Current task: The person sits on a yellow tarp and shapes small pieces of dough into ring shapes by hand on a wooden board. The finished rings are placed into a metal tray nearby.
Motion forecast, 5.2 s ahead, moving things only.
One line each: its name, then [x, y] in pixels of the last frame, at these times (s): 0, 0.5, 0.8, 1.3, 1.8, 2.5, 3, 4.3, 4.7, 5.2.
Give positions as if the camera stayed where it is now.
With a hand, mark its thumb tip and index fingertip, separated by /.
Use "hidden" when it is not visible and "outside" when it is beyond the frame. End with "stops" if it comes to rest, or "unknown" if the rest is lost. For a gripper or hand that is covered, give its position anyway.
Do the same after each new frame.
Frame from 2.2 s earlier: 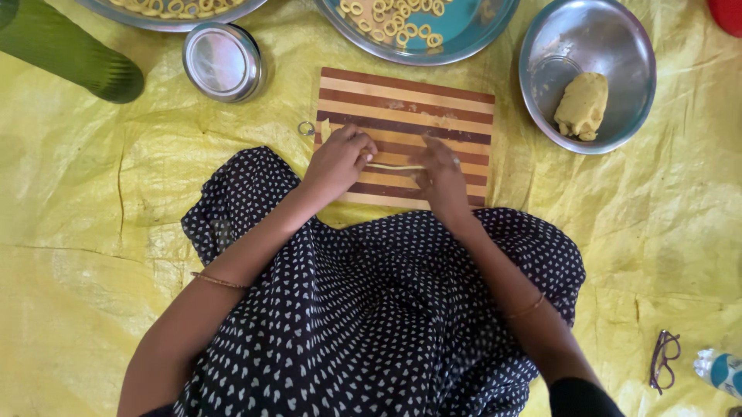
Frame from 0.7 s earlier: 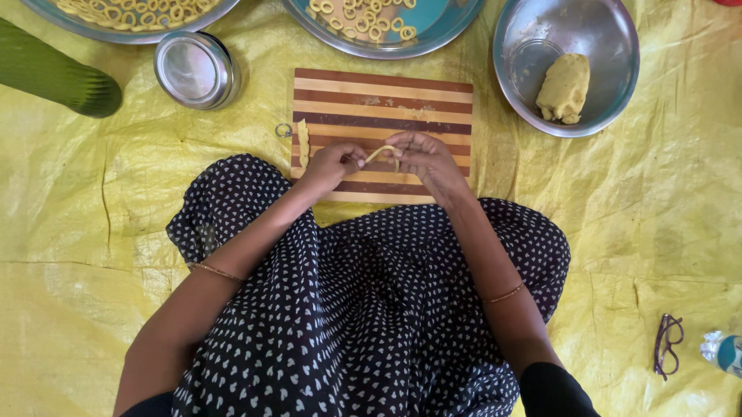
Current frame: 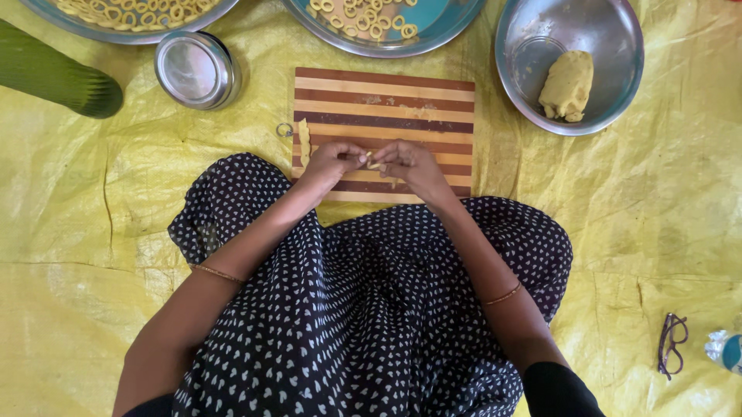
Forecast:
thin dough strand: [377, 164] [380, 168] [382, 170] [397, 159] [386, 167] [385, 166] [385, 166] [368, 166] [381, 165] [378, 163]
left hand: [366, 160]/[369, 155] [367, 160]/[371, 157] [370, 165]/[373, 156] [361, 154]/[363, 151] [360, 146]/[365, 152] [363, 154]/[362, 152] [359, 152]/[363, 150] [333, 132]/[331, 109] [332, 132]/[328, 107] [340, 144]/[345, 131]
right hand: [380, 167]/[375, 159] [381, 162]/[379, 154] [382, 161]/[381, 153] [396, 155]/[387, 148] [386, 171]/[372, 164] [386, 173]/[372, 167] [384, 170]/[373, 164] [372, 167]/[367, 164] [401, 150]/[395, 143] [387, 166]/[392, 161]

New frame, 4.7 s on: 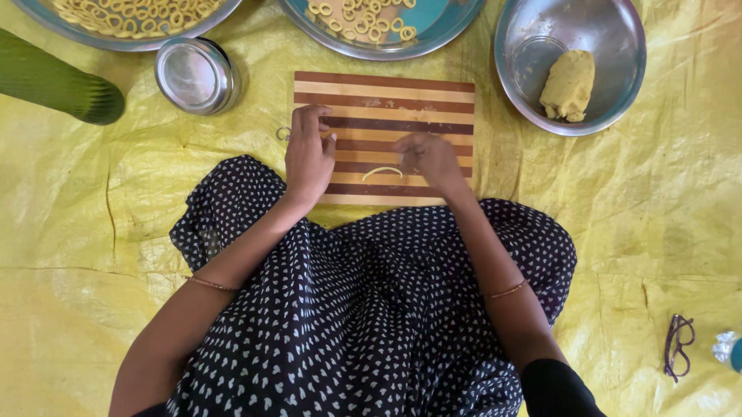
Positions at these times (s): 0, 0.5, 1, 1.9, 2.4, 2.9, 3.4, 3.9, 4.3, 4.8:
left hand: [332, 137]/[327, 112] [341, 148]/[346, 135] [363, 169]/[371, 166] [365, 163]/[366, 159] [367, 168]/[369, 162] [369, 169]/[372, 161] [366, 159]/[367, 157] [361, 152]/[364, 154] stops
right hand: [402, 153]/[396, 146] [388, 170]/[393, 164] [387, 158]/[383, 152] [386, 168]/[385, 139] [380, 168]/[382, 138] [380, 165]/[384, 137] [389, 163]/[383, 141] [392, 174]/[374, 168] stops

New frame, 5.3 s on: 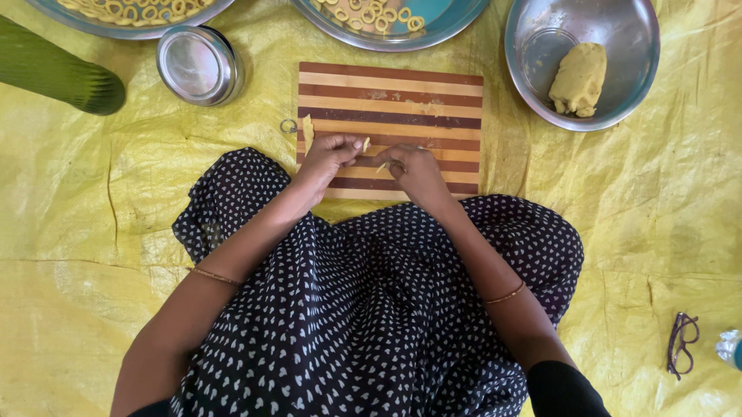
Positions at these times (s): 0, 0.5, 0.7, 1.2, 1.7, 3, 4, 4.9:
strip of yellow dough: [308, 133] [308, 133] [308, 133] [308, 133] hidden [325, 125] [372, 150] [384, 157]
small dough ring: [366, 144] [368, 146] [377, 157] hidden hidden hidden hidden hidden
left hand: [360, 143]/[366, 146] [365, 147]/[365, 144] [371, 160]/[373, 158] [379, 162]/[366, 161] [357, 125]/[350, 128] [322, 141]/[313, 140] [371, 162]/[374, 143] [348, 159]/[349, 141]
right hand: [390, 167]/[376, 163] [383, 167]/[375, 152] [377, 173]/[368, 149] [373, 177]/[366, 166] [373, 204]/[370, 206] [386, 154]/[381, 139] [385, 158]/[378, 143] [392, 154]/[388, 154]

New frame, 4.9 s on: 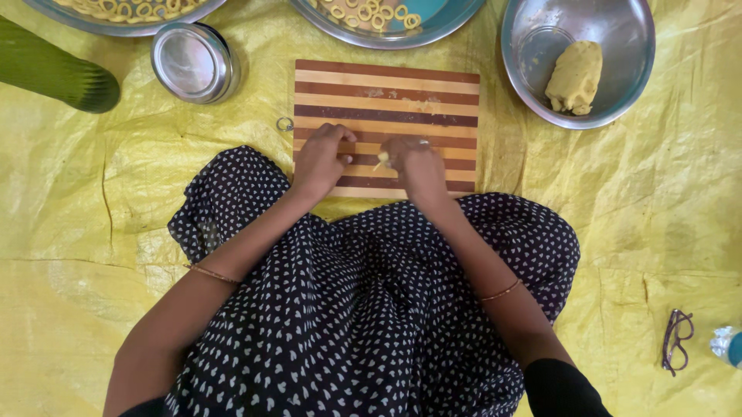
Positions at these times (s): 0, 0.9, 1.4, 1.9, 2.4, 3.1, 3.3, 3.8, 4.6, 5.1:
strip of yellow dough: [384, 156] [417, 158] hidden hidden hidden [417, 141] [400, 153] [399, 148] [401, 133] [388, 172]
left hand: [347, 158]/[348, 141] [323, 164]/[334, 122] [325, 161]/[329, 128] [322, 165]/[330, 129] [323, 173]/[331, 129] [327, 164]/[329, 129] [319, 170]/[331, 127] [322, 169]/[329, 127] [322, 169]/[329, 127] [322, 147]/[333, 131]
right hand: [392, 153]/[388, 153] [402, 194]/[408, 165] [425, 63]/[462, 44] [377, 129]/[408, 101] [368, 142]/[392, 111] [374, 120]/[387, 89] [353, 170]/[367, 136] [360, 133]/[380, 98] [359, 112]/[389, 82] [332, 188]/[355, 153]

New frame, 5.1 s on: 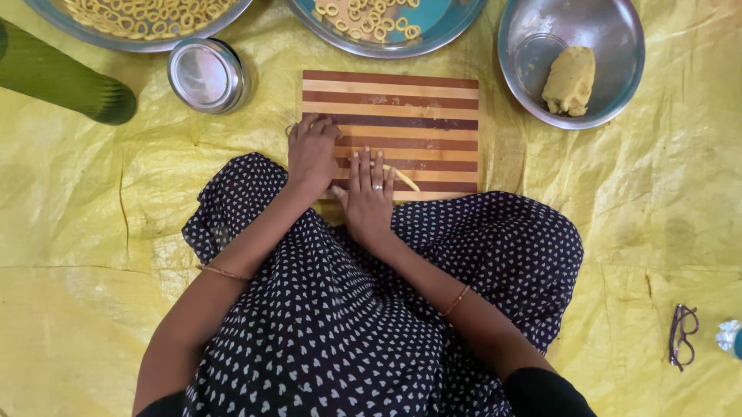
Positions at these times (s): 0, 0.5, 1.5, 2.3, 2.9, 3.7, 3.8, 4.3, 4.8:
strip of yellow dough: [390, 171] [408, 128] [400, 114] [386, 149] [410, 117] [384, 168] [384, 169] [408, 118] [392, 157]
left hand: [326, 149]/[336, 134] [322, 144]/[331, 127] [321, 161]/[327, 125] [320, 163]/[326, 125] [328, 162]/[330, 128] [334, 162]/[332, 130] [332, 167]/[331, 132] [335, 158]/[334, 128] [326, 153]/[330, 135]
right hand: [336, 188]/[358, 154] [366, 83]/[396, 60] [420, 80]/[451, 58] [377, 177]/[408, 149] [408, 80]/[439, 59] [354, 183]/[384, 156] [349, 184]/[378, 157] [395, 61]/[430, 44] [355, 141]/[384, 111]

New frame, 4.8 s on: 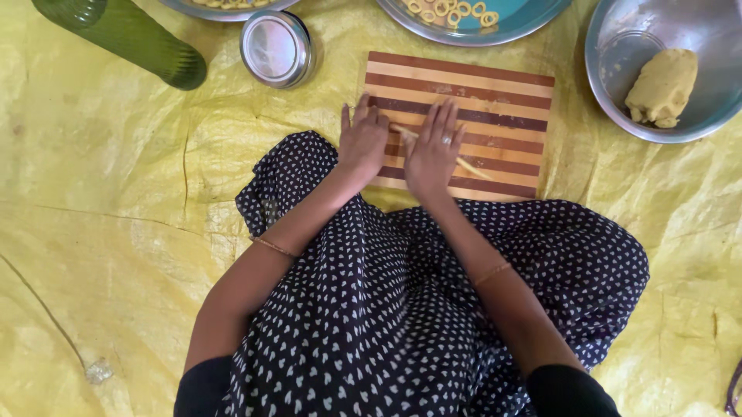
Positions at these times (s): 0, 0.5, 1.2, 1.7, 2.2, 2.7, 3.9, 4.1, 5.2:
strip of yellow dough: [441, 151] [442, 161] [435, 170] [404, 129] [464, 158] [452, 168] [440, 169] [443, 168] [466, 153]
left hand: [372, 139]/[378, 121] [382, 123]/[394, 105] [385, 121]/[393, 108] [378, 126]/[389, 113] [379, 129]/[391, 120] [382, 132]/[391, 125] [375, 159]/[381, 113] [392, 183]/[398, 155] [503, 167]/[496, 122]
right hand: [403, 130]/[438, 101] [392, 119]/[411, 83] [374, 158]/[391, 117] [416, 135]/[411, 132] [485, 146]/[481, 139] [458, 158]/[457, 158] [446, 140]/[474, 108] [462, 129]/[488, 103] [558, 68]/[549, 60]

